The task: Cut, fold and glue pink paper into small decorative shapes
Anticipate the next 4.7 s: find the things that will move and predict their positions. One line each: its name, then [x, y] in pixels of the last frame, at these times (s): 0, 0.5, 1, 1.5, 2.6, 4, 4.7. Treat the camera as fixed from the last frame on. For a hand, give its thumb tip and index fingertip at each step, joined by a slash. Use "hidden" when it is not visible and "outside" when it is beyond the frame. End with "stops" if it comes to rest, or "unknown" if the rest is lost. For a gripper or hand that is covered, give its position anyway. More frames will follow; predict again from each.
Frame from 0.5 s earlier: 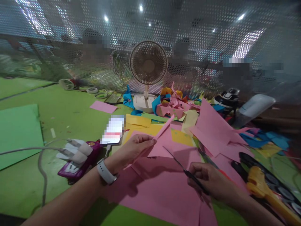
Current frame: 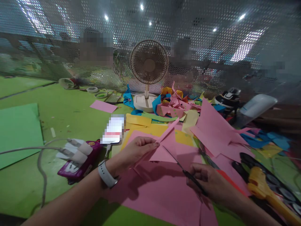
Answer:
black-handled scissors: [186, 173] [186, 174] [186, 174] [186, 174] [196, 153] [199, 154] [199, 154]
folded pink paper piece: [162, 146] [164, 150] [164, 150] [164, 150] [167, 163] [168, 170] [164, 167]
left hand: [161, 146]/[162, 148] [162, 148]/[163, 152] [161, 148]/[163, 150] [163, 148]/[163, 152] [163, 157]/[162, 162] [164, 163]/[170, 159] [158, 162]/[159, 164]
right hand: [181, 183]/[192, 184] [180, 183]/[189, 184] [179, 183]/[190, 184] [180, 182]/[190, 184] [201, 159]/[201, 157] [179, 172]/[174, 170] [175, 165]/[174, 168]

